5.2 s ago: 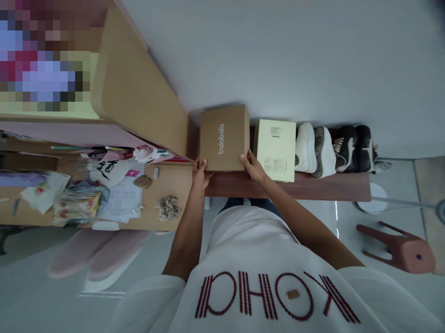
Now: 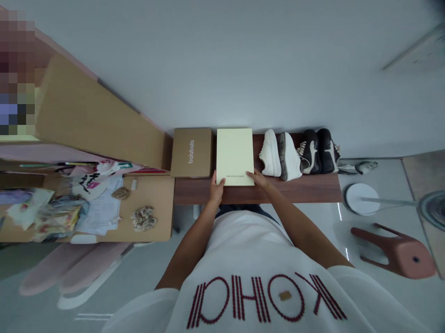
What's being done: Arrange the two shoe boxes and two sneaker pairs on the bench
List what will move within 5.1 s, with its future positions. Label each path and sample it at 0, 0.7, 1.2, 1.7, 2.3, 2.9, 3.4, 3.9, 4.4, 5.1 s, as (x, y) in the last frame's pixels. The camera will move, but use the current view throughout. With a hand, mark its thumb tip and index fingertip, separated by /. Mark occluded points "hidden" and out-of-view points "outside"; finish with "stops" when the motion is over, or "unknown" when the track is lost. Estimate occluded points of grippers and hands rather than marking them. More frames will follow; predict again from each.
white sneaker: (289, 156) (289, 156) (288, 156) (285, 155) (287, 152) (282, 150) stops
left hand: (226, 177)/(216, 169) (227, 180)/(218, 170) (275, 178)/(263, 167) (273, 175)/(266, 169) (273, 171)/(271, 169) (269, 172)/(268, 171) (269, 172)/(266, 171) (299, 176)/(297, 169) (309, 174)/(304, 169) (316, 170)/(314, 169)
right hand: (246, 171)/(245, 167) (259, 172)/(258, 170) (296, 178)/(298, 173) (286, 178)/(289, 175) (285, 175)/(287, 174) (280, 173)/(279, 172) (279, 174)/(279, 173) (315, 166)/(314, 165) (320, 170)/(325, 170) (327, 174)/(324, 171)

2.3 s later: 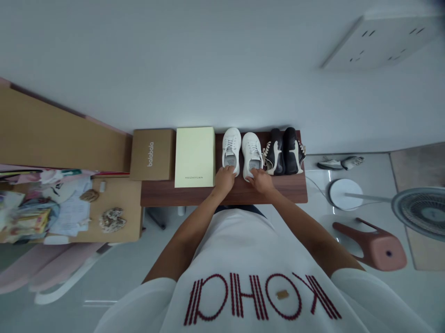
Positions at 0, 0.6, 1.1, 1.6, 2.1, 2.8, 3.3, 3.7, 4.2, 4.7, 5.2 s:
left hand: (234, 175)/(234, 172) (232, 175)/(232, 173) (232, 175)/(232, 174) (260, 180)/(260, 172) (275, 176)/(272, 171) (280, 173)/(280, 171) (282, 169)/(282, 170) (284, 170)/(282, 166) (255, 176)/(252, 171) (199, 207)/(197, 211) (128, 178)/(133, 180)
right hand: (248, 178)/(250, 177) (244, 175)/(245, 174) (244, 176)/(245, 175) (276, 169)/(277, 167) (288, 172)/(294, 171) (293, 176)/(291, 173) (292, 174)/(289, 171) (290, 171)/(291, 166) (269, 174)/(269, 170) (235, 199)/(232, 196) (170, 187)/(173, 180)

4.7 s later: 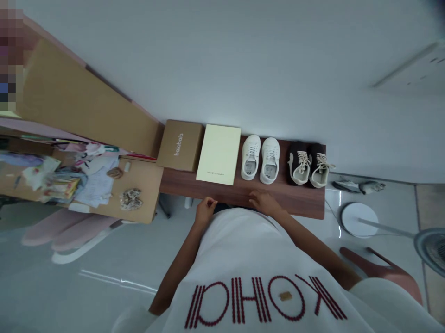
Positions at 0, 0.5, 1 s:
brown balabala shoe box: (179, 145) (179, 145) (170, 142)
left hand: (215, 202)/(213, 206) (155, 163)/(158, 165) (146, 156)/(157, 152)
right hand: (252, 201)/(249, 198) (193, 178)/(196, 172) (187, 158)/(194, 160)

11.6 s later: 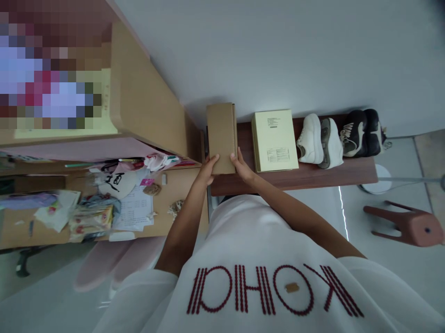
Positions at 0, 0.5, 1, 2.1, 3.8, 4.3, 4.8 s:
brown balabala shoe box: (222, 138) (224, 141) (231, 141) stops

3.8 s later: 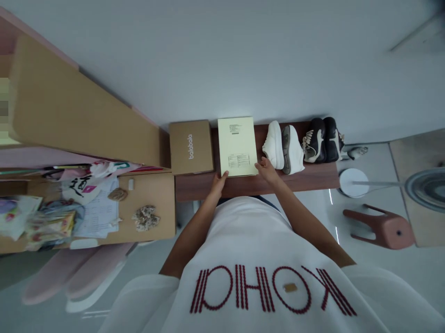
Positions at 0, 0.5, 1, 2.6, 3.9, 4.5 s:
left hand: (228, 172)/(224, 170) (227, 164)/(226, 165) (219, 163)/(221, 166) (229, 162)/(231, 163) (225, 172)/(218, 165) (223, 170)/(214, 162)
right hand: (253, 163)/(261, 156) (244, 158)/(246, 158) (251, 157)/(251, 160) (249, 164)/(249, 155) (248, 169)/(247, 165) (244, 167)/(245, 161)

